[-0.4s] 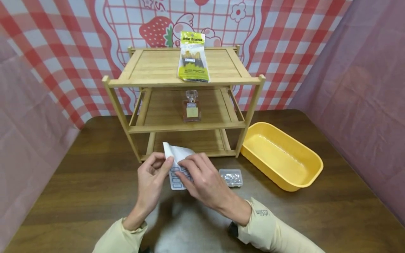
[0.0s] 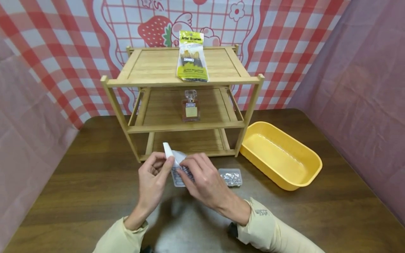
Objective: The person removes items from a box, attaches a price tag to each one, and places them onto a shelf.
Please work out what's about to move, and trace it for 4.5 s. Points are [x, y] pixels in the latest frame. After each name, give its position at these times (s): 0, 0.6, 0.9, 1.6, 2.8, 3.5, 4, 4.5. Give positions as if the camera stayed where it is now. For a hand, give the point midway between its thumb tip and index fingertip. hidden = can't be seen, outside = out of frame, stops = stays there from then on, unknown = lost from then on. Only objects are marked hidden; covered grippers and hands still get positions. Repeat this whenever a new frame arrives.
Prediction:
white sheet of price labels: [178, 164] [182, 162] [180, 166] [182, 171] [178, 185] stops
small blue-bordered price sticker: hidden hidden hidden [178, 167] [205, 155] [206, 156] [205, 159] [201, 162]
left hand: [176, 159] [177, 160] [177, 159] [175, 160] [155, 174] [152, 176] [168, 164] [196, 160]
right hand: [183, 168] [185, 169] [184, 170] [187, 166] [215, 155] [216, 157] [214, 159] [211, 161]

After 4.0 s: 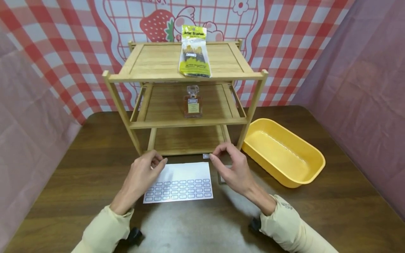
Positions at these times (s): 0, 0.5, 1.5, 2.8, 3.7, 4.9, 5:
small blue-bordered price sticker: [206, 156] [203, 159] [214, 165] [229, 171] stops
left hand: [169, 160] [198, 156] [215, 163] [229, 170] stops
right hand: [216, 156] [212, 158] [222, 164] [237, 171] stops

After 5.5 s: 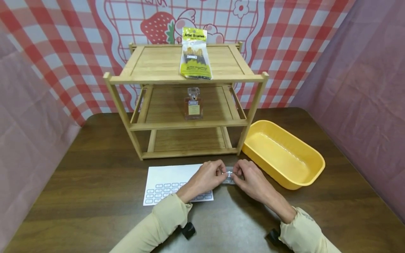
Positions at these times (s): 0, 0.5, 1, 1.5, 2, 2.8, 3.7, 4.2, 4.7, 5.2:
small clear plastic box of metal parts: [230, 176] [230, 176] [230, 176] [230, 176] [231, 175] [232, 175] [232, 173] [232, 171] [231, 170] [230, 168]
left hand: [230, 173] [229, 173] [229, 173] [229, 172] [229, 172] [229, 172] [229, 170] [226, 169] [214, 167] [197, 162]

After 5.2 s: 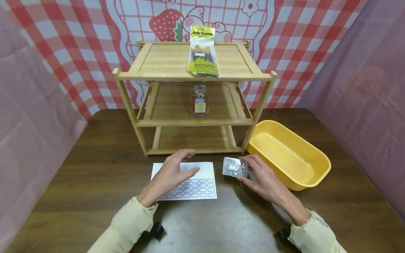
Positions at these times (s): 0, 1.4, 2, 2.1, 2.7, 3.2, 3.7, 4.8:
small blue-bordered price sticker: [233, 167] [226, 162] [224, 160] [224, 160] [222, 159] [221, 159] [220, 159] [215, 154]
small clear plastic box of metal parts: [235, 167] [228, 162] [226, 161] [225, 160] [225, 160] [224, 160] [223, 159] [217, 155]
left hand: [202, 160] [165, 147] [146, 137] [143, 135] [136, 128] [137, 123] [139, 119] [141, 117]
right hand: [243, 168] [235, 162] [234, 160] [233, 160] [232, 160] [231, 160] [230, 160] [225, 155]

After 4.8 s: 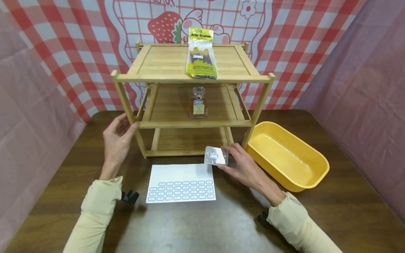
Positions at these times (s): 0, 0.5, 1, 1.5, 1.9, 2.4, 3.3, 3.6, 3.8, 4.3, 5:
small blue-bordered price sticker: [213, 155] [210, 150] [205, 147] [203, 144] [200, 143] [198, 142] [195, 139] [194, 139] stops
small clear plastic box of metal parts: [216, 156] [212, 151] [208, 147] [205, 146] [202, 144] [200, 143] [197, 141] [196, 140] stops
right hand: [224, 156] [220, 151] [215, 149] [213, 146] [210, 145] [207, 142] [204, 139] stops

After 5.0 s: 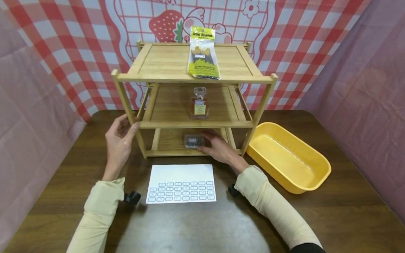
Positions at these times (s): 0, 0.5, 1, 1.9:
right hand: [202, 139] [202, 139] [202, 139] [213, 147]

